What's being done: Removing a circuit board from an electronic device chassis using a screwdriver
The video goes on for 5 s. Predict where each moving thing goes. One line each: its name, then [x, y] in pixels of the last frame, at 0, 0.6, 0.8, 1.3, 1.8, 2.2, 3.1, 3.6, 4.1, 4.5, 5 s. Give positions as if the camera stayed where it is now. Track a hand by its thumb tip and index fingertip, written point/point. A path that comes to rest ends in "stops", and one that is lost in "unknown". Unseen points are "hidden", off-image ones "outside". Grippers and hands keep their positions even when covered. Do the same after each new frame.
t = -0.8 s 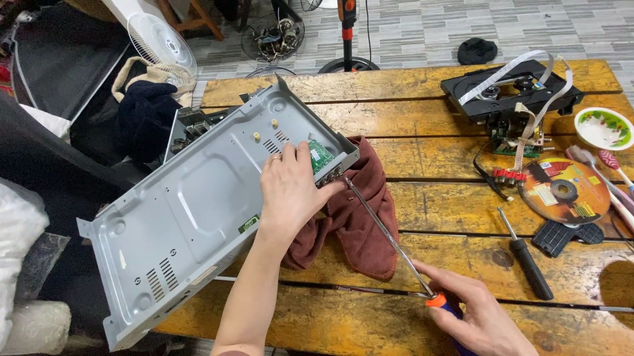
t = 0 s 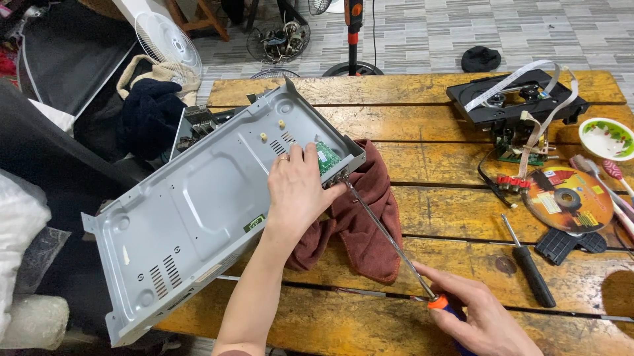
long screwdriver with orange and blue handle: [422, 283] [427, 280] [431, 278] [432, 278] [432, 279] [432, 280] [433, 279] [431, 276] [424, 279] [428, 283] [453, 307]
left hand: [346, 188]/[308, 146] [347, 188]/[309, 147] [346, 187]/[309, 147] [347, 188]/[309, 147] [347, 188]/[309, 147] [347, 189]/[309, 147] [349, 187]/[310, 147] [347, 187]/[309, 148] [349, 186]/[310, 147] [350, 189]/[312, 138] [366, 192]/[382, 191]
right hand: [434, 307]/[412, 265] [440, 305]/[416, 263] [444, 305]/[418, 261] [446, 307]/[419, 258] [446, 306]/[419, 259] [443, 304]/[419, 258] [445, 304]/[420, 256] [447, 299]/[423, 261] [438, 305]/[408, 263] [446, 312]/[417, 271] [479, 340]/[444, 297]

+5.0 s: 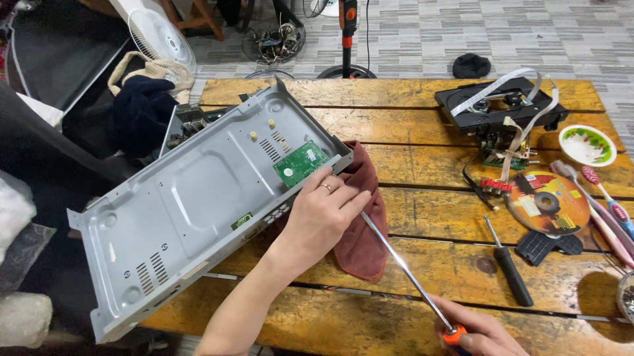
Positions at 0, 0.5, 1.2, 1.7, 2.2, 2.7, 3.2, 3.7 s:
long screwdriver with orange and blue handle: [434, 307] [453, 287] [416, 226] [436, 242] [428, 241] [430, 241] stops
small green circuit board: [301, 164] [301, 164] [301, 164] [301, 164] [301, 164] [304, 164] [292, 148] [357, 154]
left hand: [350, 193]/[365, 192] [338, 208]/[337, 205] [514, 241]/[517, 253] outside unknown
right hand: [458, 339]/[426, 297] [459, 312]/[453, 271] [426, 263]/[425, 249] [434, 254]/[429, 231] [432, 251]/[426, 236] [434, 252]/[429, 239] [434, 252]/[430, 236] [442, 249]/[454, 208]

